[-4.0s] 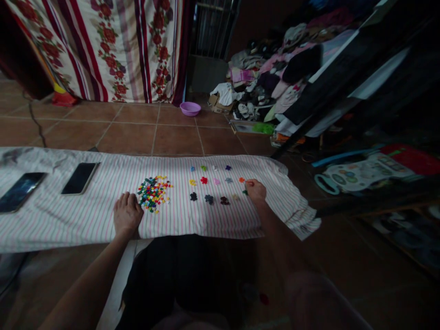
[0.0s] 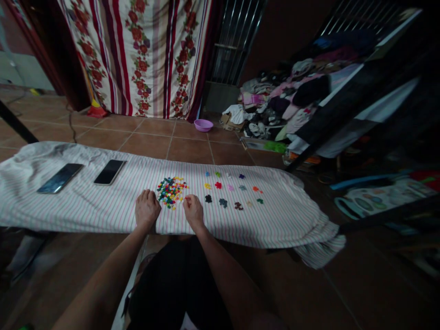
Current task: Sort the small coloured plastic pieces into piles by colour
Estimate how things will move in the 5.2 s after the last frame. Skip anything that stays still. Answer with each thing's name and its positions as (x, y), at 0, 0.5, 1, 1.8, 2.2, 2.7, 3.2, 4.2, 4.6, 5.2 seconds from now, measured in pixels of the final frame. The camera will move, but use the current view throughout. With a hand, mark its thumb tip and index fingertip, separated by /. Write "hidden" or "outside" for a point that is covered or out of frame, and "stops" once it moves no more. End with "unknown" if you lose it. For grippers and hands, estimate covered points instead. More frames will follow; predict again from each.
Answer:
small pink plastic piece: (185, 198) (192, 197) (222, 188) (223, 184) hidden hidden hidden hidden hidden hidden
small grey plastic piece: hidden hidden hidden hidden hidden hidden hidden (167, 180) (168, 178) (186, 183)
right hand: (187, 200)/(185, 199) (192, 199)/(190, 198) (223, 189)/(220, 188) (222, 190)/(221, 184) (224, 187)/(222, 183) (191, 185)/(187, 186) (170, 180)/(168, 181) (169, 180)/(166, 181) (170, 180)/(167, 179) (188, 180)/(188, 181)

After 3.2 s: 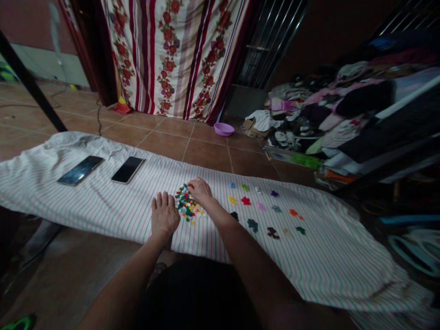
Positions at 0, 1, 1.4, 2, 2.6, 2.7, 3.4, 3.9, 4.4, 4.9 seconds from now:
small grey plastic piece: hidden (186, 186) (187, 184) (207, 193) (259, 206) (263, 211) (255, 228) hidden hidden hidden
right hand: (189, 187)/(187, 188) (188, 187)/(184, 187) (189, 187)/(186, 186) (211, 190)/(210, 191) (260, 207)/(258, 208) (264, 214)/(262, 212) (258, 232)/(253, 227) (260, 233)/(254, 227) (249, 237)/(240, 231) (207, 217)/(199, 212)

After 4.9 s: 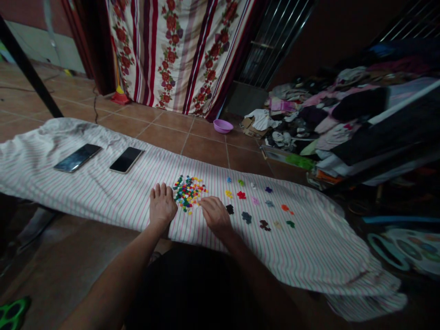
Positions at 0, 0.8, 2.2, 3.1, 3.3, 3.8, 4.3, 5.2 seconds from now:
small grey plastic piece: hidden (189, 184) (195, 188) (250, 221) (248, 223) (248, 225) (247, 219) hidden
right hand: (204, 208)/(196, 203) (190, 185)/(188, 186) (198, 192)/(195, 190) (253, 225)/(247, 220) (252, 228)/(247, 223) (251, 227)/(247, 227) (249, 222)/(246, 218) (187, 186)/(186, 186)

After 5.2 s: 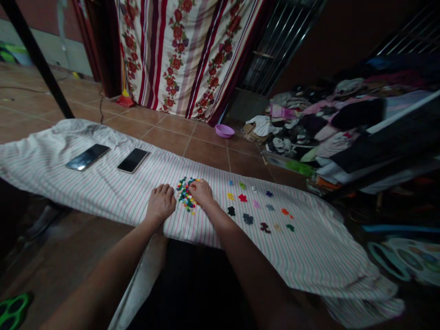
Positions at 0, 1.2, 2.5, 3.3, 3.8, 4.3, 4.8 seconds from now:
small grey plastic piece: hidden hidden (193, 190) (209, 201) (246, 222) (250, 226) hidden
right hand: (191, 187)/(190, 188) (194, 189)/(193, 187) (195, 192)/(193, 191) (211, 203)/(208, 204) (249, 226)/(247, 224) (252, 230)/(251, 225) (205, 217)/(201, 209)

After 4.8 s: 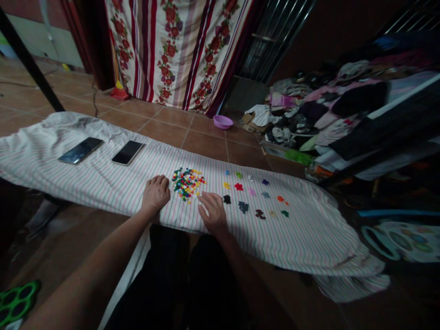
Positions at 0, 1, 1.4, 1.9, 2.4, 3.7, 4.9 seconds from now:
right hand: (200, 205)/(197, 197) (183, 195)/(180, 186) (181, 191)/(179, 183) (182, 192)/(179, 188) (182, 191)/(178, 186) (180, 189)/(176, 186) (190, 188)/(187, 186)

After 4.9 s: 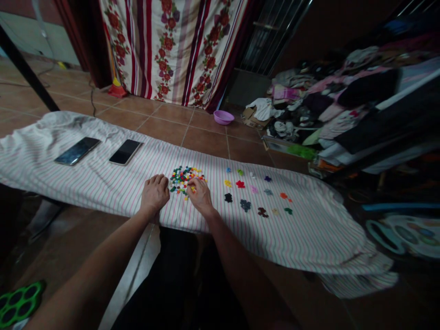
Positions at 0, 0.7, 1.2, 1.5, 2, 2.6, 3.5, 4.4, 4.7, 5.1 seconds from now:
small grey plastic piece: (188, 183) (228, 186) (249, 202) (248, 203) (248, 204) hidden hidden hidden hidden hidden
right hand: (190, 187)/(186, 185) (232, 187)/(227, 185) (252, 206)/(247, 202) (252, 207)/(245, 202) (253, 209)/(244, 204) (247, 201)/(241, 197) (182, 185)/(177, 180) (182, 184)/(179, 180) stops

